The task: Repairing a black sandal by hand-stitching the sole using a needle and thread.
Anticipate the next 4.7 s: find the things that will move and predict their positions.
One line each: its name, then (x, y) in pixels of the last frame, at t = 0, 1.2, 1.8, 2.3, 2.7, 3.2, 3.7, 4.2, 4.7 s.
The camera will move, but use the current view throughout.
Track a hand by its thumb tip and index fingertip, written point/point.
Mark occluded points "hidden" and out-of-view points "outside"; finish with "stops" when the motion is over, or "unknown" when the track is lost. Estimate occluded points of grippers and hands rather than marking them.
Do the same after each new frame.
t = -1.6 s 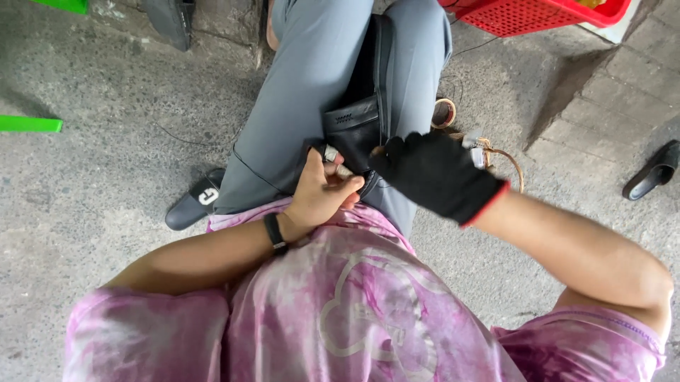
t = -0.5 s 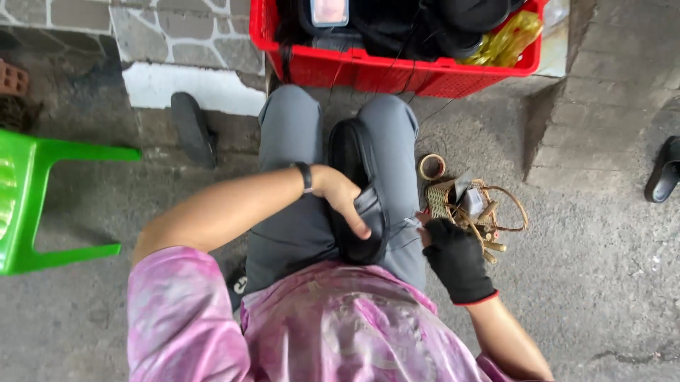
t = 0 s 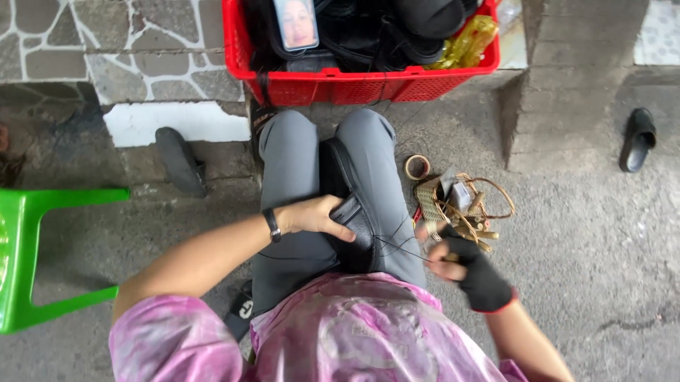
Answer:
black slide sandal: (351, 207) (341, 209) (343, 200) (338, 184) (345, 191) (344, 187) (340, 171) (342, 191) (345, 192)
stitching needle awl: (438, 260) hidden (375, 244) (376, 236) (375, 231) (378, 232) (380, 234) (379, 239) (388, 234)
black thread: (398, 246) (389, 238) (374, 240) (382, 244) (382, 244) (382, 244) (344, 205) (408, 210) (401, 227)
right hand: (433, 270)/(429, 266) (527, 216)/(520, 201) (380, 223)/(354, 215) (406, 236)/(376, 224) (416, 233)/(372, 223) (396, 238)/(374, 223) (393, 244)/(379, 226) (388, 252)/(375, 232) (474, 219)/(442, 203)

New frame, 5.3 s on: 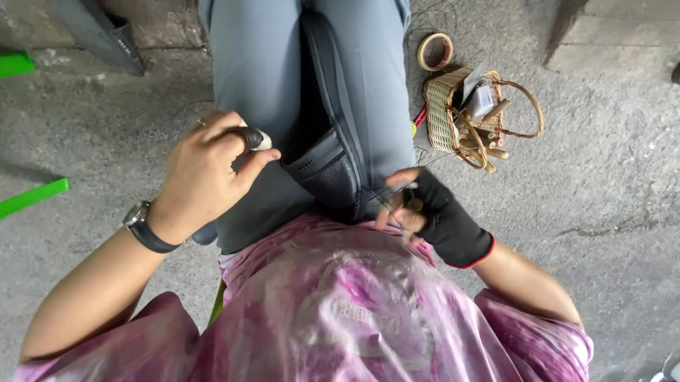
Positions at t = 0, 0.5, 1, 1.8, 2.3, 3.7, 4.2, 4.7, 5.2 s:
black slide sandal: (329, 127) (329, 127) (329, 127) (322, 121) (330, 112) (335, 124) stops
stitching needle awl: (406, 188) hidden hidden hidden (369, 179) hidden hidden (406, 185) (389, 181)
black thread: (377, 196) (389, 202) (390, 189) (359, 194) (240, 120) (392, 190) (411, 184) (373, 189) (367, 187)
left hand: (279, 154)/(256, 151) (272, 153)/(246, 155) (195, 139)/(189, 72) (200, 25)/(209, 57) (361, 197)/(339, 143) (304, 120)/(305, 130) (196, 135)/(195, 141) (260, 157)/(231, 165) (205, 75)/(207, 81)
right hand: (395, 215)/(390, 188) (473, 275)/(465, 270) outside/(677, 136) (393, 176)/(351, 168) (410, 202)/(370, 175) (426, 228)/(419, 218) (579, 190)/(578, 173) (396, 187)/(379, 151) (394, 179)/(364, 159)

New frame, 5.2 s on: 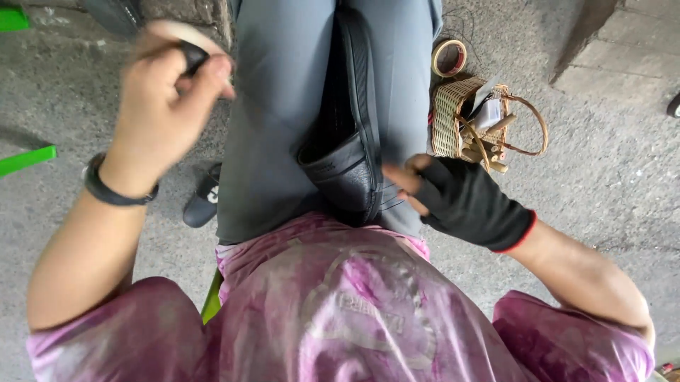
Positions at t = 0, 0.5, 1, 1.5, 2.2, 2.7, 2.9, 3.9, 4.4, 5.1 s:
stitching needle awl: (403, 194) (386, 188) (391, 188) (387, 189) (389, 188) hidden hidden hidden (410, 200) (388, 195)
black thread: (391, 204) (397, 203) (397, 203) (397, 203) (402, 201) (406, 199) (410, 199) (405, 194) (403, 208) (308, 104)
left hand: (241, 76)/(240, 80) (371, 213)/(353, 144) (380, 208)/(377, 145) (370, 217)/(368, 136) (339, 162)/(347, 161) (326, 160)/(340, 166) (329, 119)/(326, 126) (233, 139)/(217, 96) (339, 166)/(355, 177) (267, 1)/(270, 21)
right hand: (409, 193)/(384, 172) (435, 189)/(385, 178) (433, 198)/(387, 177) (393, 201)/(386, 177) (393, 202)/(386, 177) (464, 196)/(449, 182) (467, 242)/(434, 222) (628, 153)/(619, 136) (403, 195)/(396, 163) (393, 195)/(373, 169)

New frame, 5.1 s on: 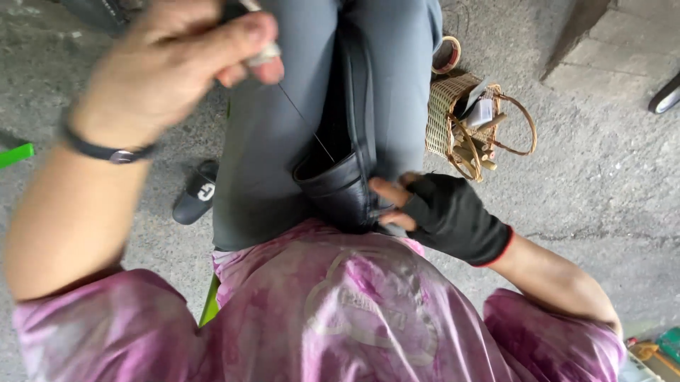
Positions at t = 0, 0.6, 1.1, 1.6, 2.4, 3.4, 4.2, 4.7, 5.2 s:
black slide sandal: (344, 133) (354, 135) (360, 148) (349, 137) (347, 137) (344, 136) (355, 131) (356, 127) (356, 133)
stitching needle awl: (385, 212) (387, 197) (386, 200) (383, 214) hidden (393, 202) (387, 197) stops
black thread: (306, 122) (274, 116) (357, 193) (380, 199) (414, 208) (401, 218) (406, 211) (406, 211) (405, 221)
left hand: (266, 28)/(269, 46) (374, 222)/(367, 172) (325, 196)/(332, 187) (339, 185)/(348, 190) (179, 125)/(191, 101) (248, 91)/(259, 110) (372, 222)/(377, 167) (381, 226)/(380, 163) (321, 196)/(310, 179)
right hand: (390, 211)/(371, 189) (419, 226)/(387, 190) (396, 213)/(387, 194) (400, 221)/(383, 194) (516, 219)/(534, 219) (398, 187)/(375, 178) (430, 196)/(384, 187) (423, 212)/(387, 191) (395, 198)/(388, 187)

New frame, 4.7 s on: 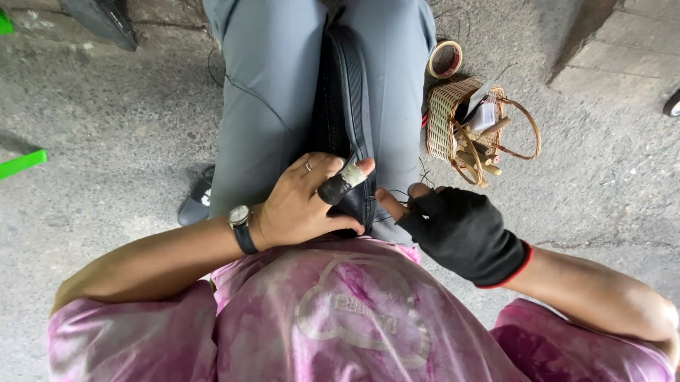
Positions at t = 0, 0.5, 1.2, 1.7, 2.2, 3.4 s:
black slide sandal: (343, 129) (343, 135) (345, 129) (338, 128) (338, 128) (359, 141)
stitching needle awl: (378, 198) (382, 197) (389, 212) (395, 223) (525, 245) (379, 235)
black thread: (395, 207) (389, 221) (400, 196) (407, 180) (396, 217) (440, 154)
left hand: (372, 228)/(367, 165) (307, 197)/(298, 180) (325, 179)/(338, 182) (300, 128)/(299, 133) (315, 172)/(277, 162) (354, 73)/(347, 100)
right hand: (415, 215)/(377, 193) (386, 201)/(380, 189) (404, 203)/(383, 188) (411, 234)/(400, 228) (528, 266)/(518, 252) (381, 196)/(364, 181)

